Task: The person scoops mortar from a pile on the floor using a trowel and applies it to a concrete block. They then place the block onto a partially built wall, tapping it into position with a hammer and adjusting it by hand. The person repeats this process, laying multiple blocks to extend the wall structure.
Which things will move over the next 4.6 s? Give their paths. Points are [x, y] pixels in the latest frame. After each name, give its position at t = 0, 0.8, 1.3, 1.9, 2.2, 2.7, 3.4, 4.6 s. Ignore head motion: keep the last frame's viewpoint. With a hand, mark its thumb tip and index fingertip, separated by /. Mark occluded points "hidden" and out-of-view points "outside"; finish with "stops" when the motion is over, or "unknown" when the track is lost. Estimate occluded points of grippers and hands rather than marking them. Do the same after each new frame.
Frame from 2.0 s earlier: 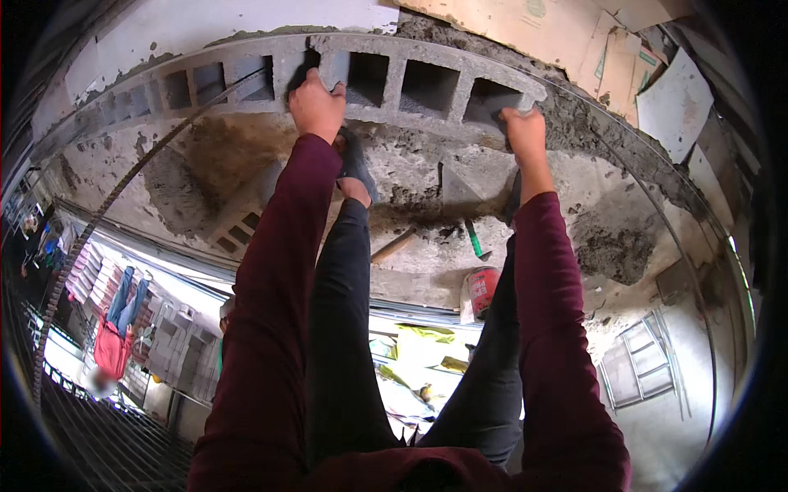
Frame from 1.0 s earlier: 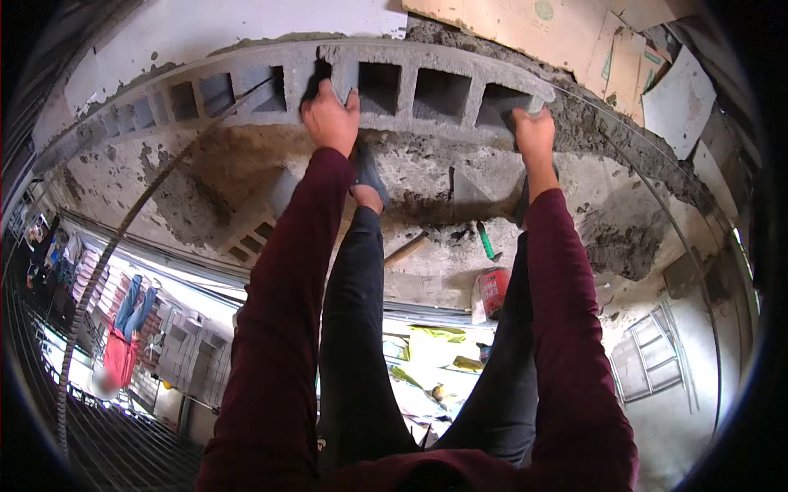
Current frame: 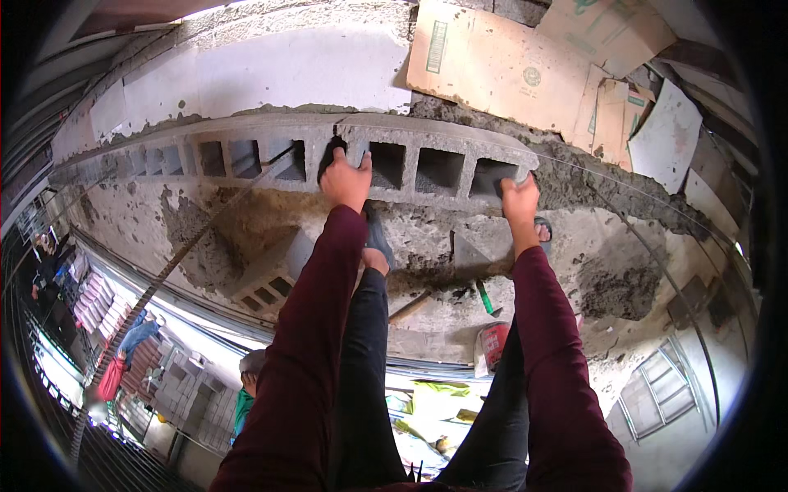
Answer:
left hand: [366, 154]/[344, 157] [364, 149]/[340, 151] [364, 148]/[340, 149] [369, 148]/[348, 152] [370, 151]/[345, 151] [389, 171]/[391, 174] [385, 172]/[390, 176] [385, 175]/[381, 174]
right hand: [508, 179]/[517, 170] [506, 172]/[524, 164] [505, 174]/[519, 172] [509, 174]/[519, 171] [507, 173]/[518, 170] [499, 183]/[511, 189] [498, 186]/[510, 188] [502, 196]/[523, 187]

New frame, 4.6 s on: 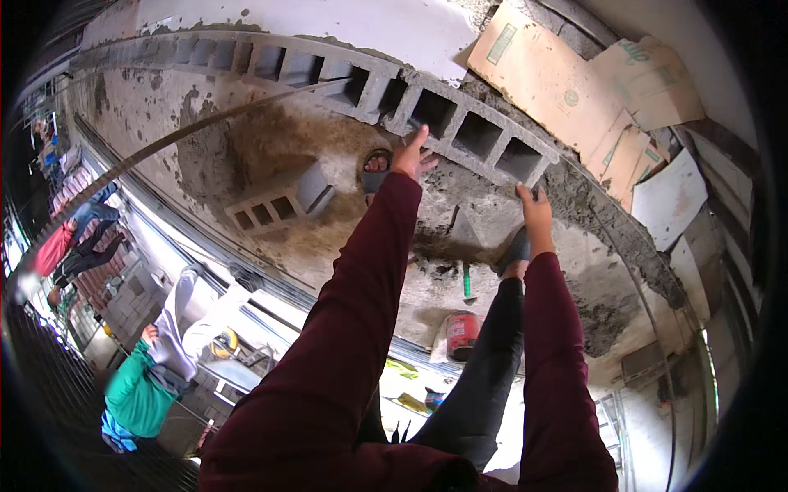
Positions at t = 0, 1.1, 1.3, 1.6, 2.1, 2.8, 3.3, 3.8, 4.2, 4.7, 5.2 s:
gray hollow concrete block: [477, 135] [479, 135] [476, 135] [479, 136] [475, 155] [480, 152] [474, 136] stops
small concrete fragment: [442, 269] [442, 269] [442, 269] [442, 269] [441, 273] [439, 277] [561, 133] [509, 105] [506, 111] [501, 93] [461, 79]
left hand: [426, 131]/[418, 132] [453, 142]/[447, 140] [448, 146]/[444, 143] [451, 148]/[449, 147] [453, 142]/[443, 136] [449, 135]/[439, 131] [440, 152]/[439, 151] [450, 156]/[441, 152] [454, 156]/[445, 152] [456, 156]/[447, 150] [459, 161]/[450, 155]
right hand: [519, 185]/[537, 186] [517, 178]/[526, 178] [516, 180]/[525, 181] [517, 181]/[528, 183] [440, 272]/[445, 268] [442, 272]/[441, 274] [554, 137]/[557, 127] [509, 110]/[512, 107] [500, 110]/[513, 115] [503, 101]/[501, 92] [462, 77]/[460, 66]

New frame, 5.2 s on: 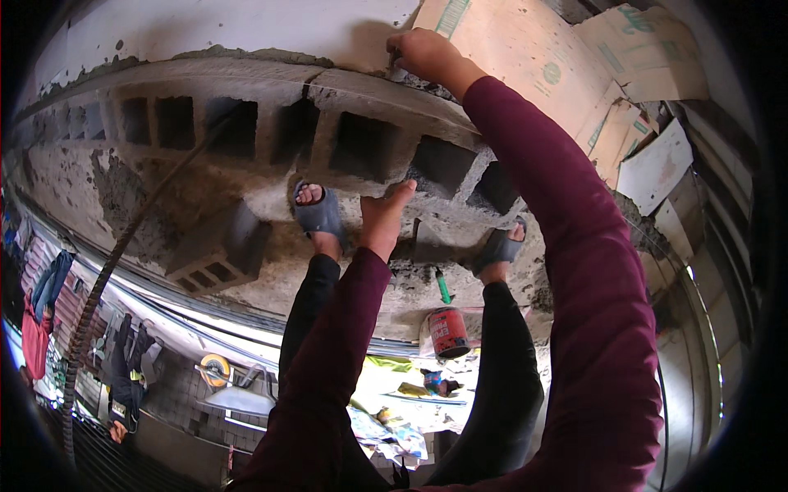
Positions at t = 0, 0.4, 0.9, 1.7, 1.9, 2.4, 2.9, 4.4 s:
gray hollow concrete block: [431, 153] [431, 155] [430, 155] [438, 156] [438, 161] [444, 164] stops
left hand: [412, 185]/[398, 174] [414, 186]/[402, 175] [414, 181]/[410, 184] [418, 177]/[410, 175] [407, 175]/[400, 168] [398, 213]/[368, 196] [331, 300]/[313, 282] [106, 375]/[107, 351]
right hand: [400, 62]/[394, 47] [394, 61]/[389, 49] [396, 66]/[394, 51] [407, 40]/[413, 20] [532, 60]/[531, 40] [511, 272]/[512, 277] [512, 319]/[517, 307] [507, 443]/[516, 418]

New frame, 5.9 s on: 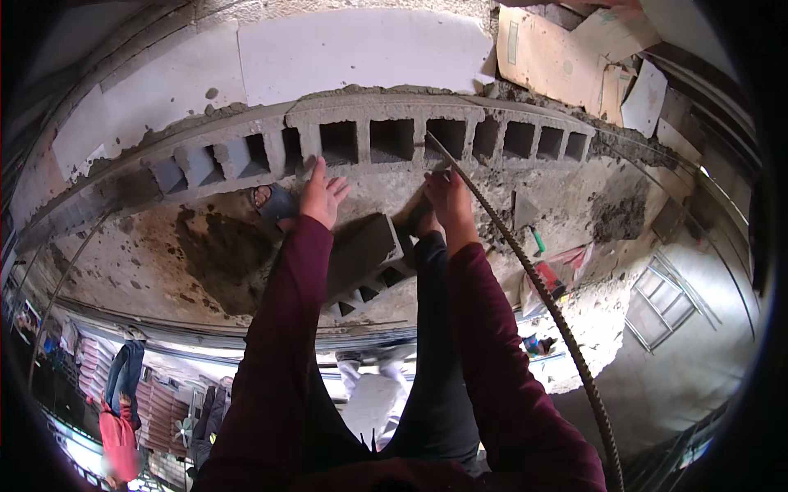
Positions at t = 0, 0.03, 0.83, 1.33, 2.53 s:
right hand: [454, 171]/[441, 169] [452, 168]/[439, 165] [442, 162]/[436, 161] [444, 160]/[433, 162] [454, 149]/[444, 150]

